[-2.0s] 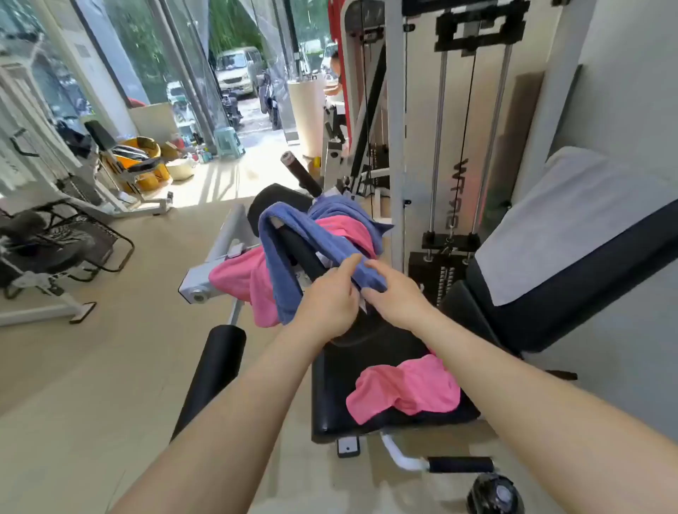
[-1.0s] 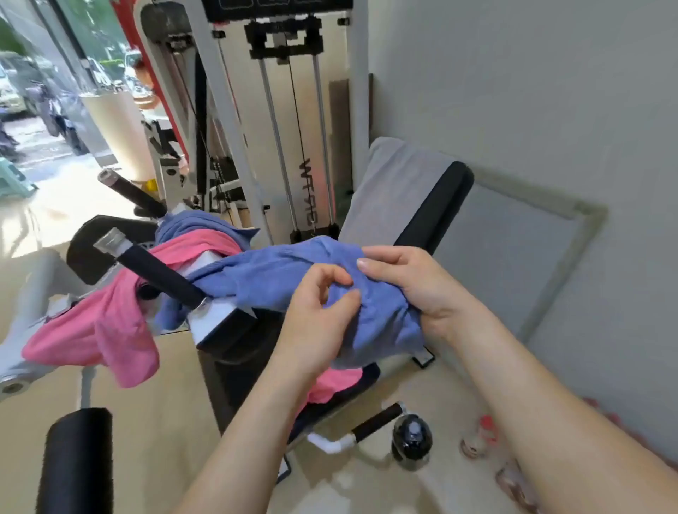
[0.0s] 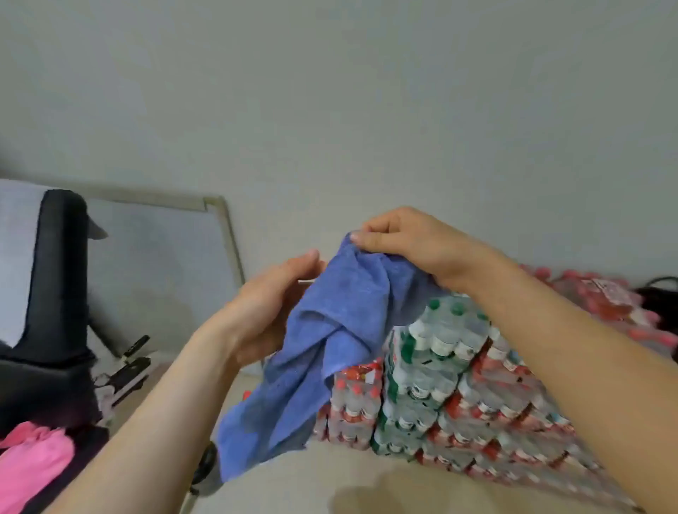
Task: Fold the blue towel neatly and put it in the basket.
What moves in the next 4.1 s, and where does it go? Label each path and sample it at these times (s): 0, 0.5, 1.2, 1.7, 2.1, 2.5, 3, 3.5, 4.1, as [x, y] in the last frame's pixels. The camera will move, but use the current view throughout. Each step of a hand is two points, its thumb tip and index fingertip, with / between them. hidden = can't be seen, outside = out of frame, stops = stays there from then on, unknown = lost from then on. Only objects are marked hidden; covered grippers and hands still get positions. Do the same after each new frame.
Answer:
blue towel: [328, 334] [592, 298] [543, 217] [523, 284] [551, 288] [534, 298] [539, 296] [545, 295] [546, 298]
left hand: [332, 268]/[343, 285] [532, 277]/[502, 280] [446, 239]/[452, 237] [511, 311]/[511, 304] [547, 341]/[550, 334] [649, 325]/[633, 319] [646, 323]/[640, 322] [650, 335]/[638, 328] [457, 284]/[449, 277]
right hand: [348, 238]/[361, 262] [645, 261]/[636, 260] [677, 253]/[659, 239] [622, 341]/[595, 319] [658, 339]/[646, 336] [620, 289]/[621, 290] [620, 282]/[633, 288] [635, 290]/[636, 279] [517, 257]/[506, 252]

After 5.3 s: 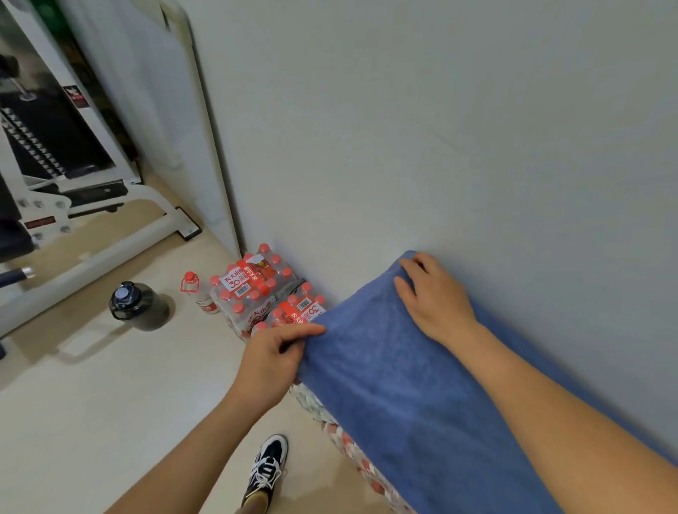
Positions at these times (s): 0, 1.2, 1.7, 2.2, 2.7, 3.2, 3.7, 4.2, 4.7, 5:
blue towel: [477, 445] [525, 458] [550, 482] [545, 480] [588, 499] [511, 430] [446, 399] [428, 387] [439, 376] [438, 382]
left hand: [297, 341]/[324, 329] outside outside outside outside [485, 500]/[536, 469] [345, 358]/[374, 341] [319, 338]/[334, 317] [361, 323]/[361, 286] [376, 318]/[379, 293]
right hand: [402, 276]/[406, 264] outside outside outside outside [586, 325]/[568, 314] [446, 252]/[443, 253] [443, 280]/[440, 255] [533, 385]/[550, 391] [535, 379]/[542, 381]

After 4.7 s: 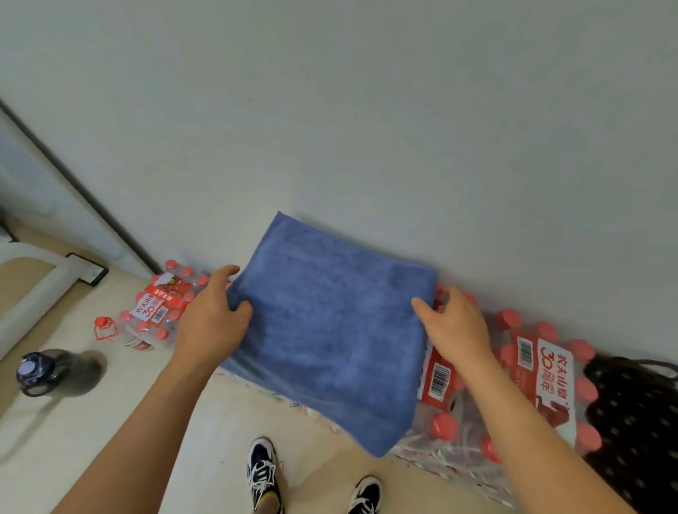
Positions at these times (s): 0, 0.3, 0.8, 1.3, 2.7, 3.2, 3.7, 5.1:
blue towel: [334, 323] [335, 329] [335, 333] [345, 334] [331, 344] [335, 342] [332, 327] [635, 350]
left hand: [243, 302]/[236, 268] [255, 293]/[254, 268] [284, 232]/[278, 222] [306, 251]/[299, 229] [292, 235]/[300, 237] [297, 229]/[306, 228] [251, 199]/[262, 204] [476, 117]/[523, 131]
right hand: [416, 299]/[435, 299] [419, 294]/[428, 292] [421, 282]/[426, 265] [363, 252]/[357, 223] [311, 241]/[299, 240] [302, 235]/[307, 237] [413, 290]/[429, 294] outside

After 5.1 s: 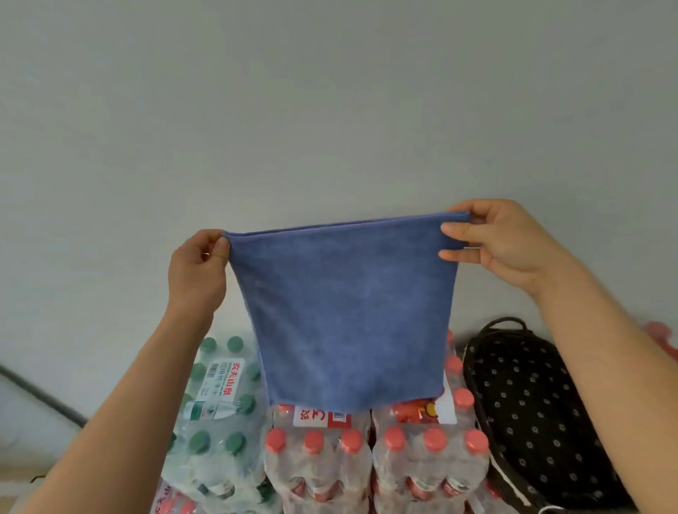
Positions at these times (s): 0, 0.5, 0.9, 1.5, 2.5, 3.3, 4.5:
blue towel: [350, 313] [376, 383] [374, 398] [386, 395] [382, 385] [388, 276] [408, 412]
left hand: [223, 239]/[236, 239] [276, 399]/[270, 411] [289, 420]/[275, 441] [329, 441]/[321, 413] [458, 443]/[462, 434] [311, 242]/[310, 243] [330, 421]/[325, 425]
right hand: [442, 232]/[440, 224] [458, 423]/[455, 416] [452, 466]/[448, 464] [456, 467]/[451, 465] [455, 336]/[436, 325] [483, 203]/[485, 206] [504, 404]/[507, 416]

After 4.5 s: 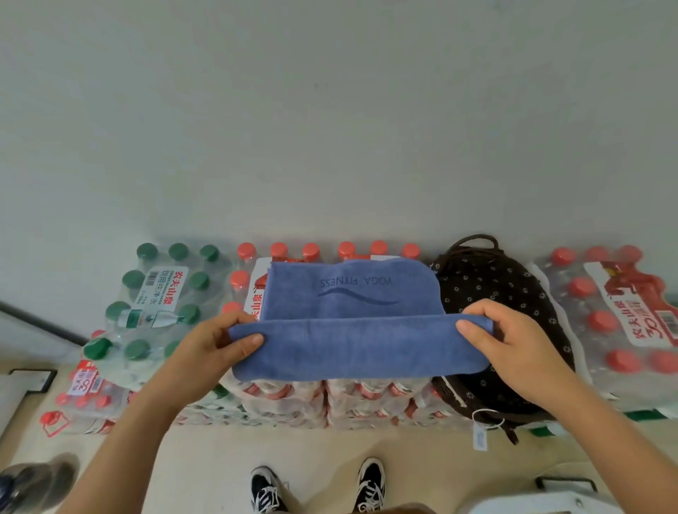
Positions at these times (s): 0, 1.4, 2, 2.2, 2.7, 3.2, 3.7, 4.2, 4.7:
blue towel: [355, 329] [356, 303] [359, 302] [357, 301] [348, 294] [211, 297] [203, 299] [215, 280] [240, 291]
left hand: [268, 336]/[263, 339] [271, 263]/[274, 274] [283, 297]/[255, 292] [283, 300]/[267, 311] [253, 287]/[264, 275] [111, 293]/[118, 277] [125, 295]/[122, 277] [222, 276]/[236, 258] [255, 338]/[266, 295]
right hand: [458, 323]/[459, 335] [428, 248]/[429, 260] [432, 267]/[433, 278] [416, 273]/[417, 287] [420, 258]/[426, 248] [286, 269]/[288, 239] [188, 304]/[202, 272] [238, 267]/[228, 269] [274, 271]/[264, 270]

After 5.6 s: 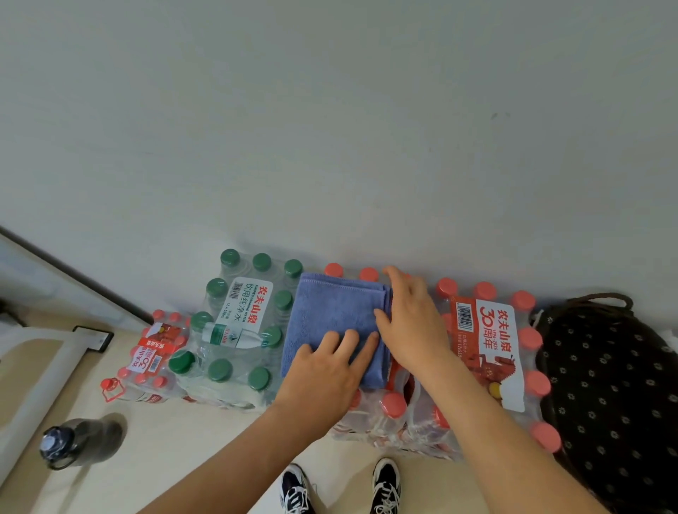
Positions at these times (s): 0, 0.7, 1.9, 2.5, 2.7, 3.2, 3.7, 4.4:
blue towel: [337, 323] [358, 316] [350, 343] [352, 339] [350, 339] [352, 328] [355, 336] [397, 328]
left hand: [351, 376]/[368, 334] [342, 333]/[354, 318] [341, 408]/[344, 361] [320, 376]/[338, 359] [325, 347]/[326, 335] [323, 295]/[317, 301] [331, 317]/[338, 315] [362, 314]/[346, 300]
right hand: [380, 308]/[386, 272] [380, 337]/[375, 322] [366, 365]/[364, 342] [386, 369]/[376, 357] [383, 336]/[380, 322] [385, 288]/[387, 298] [369, 325]/[371, 317] [435, 312]/[436, 321]

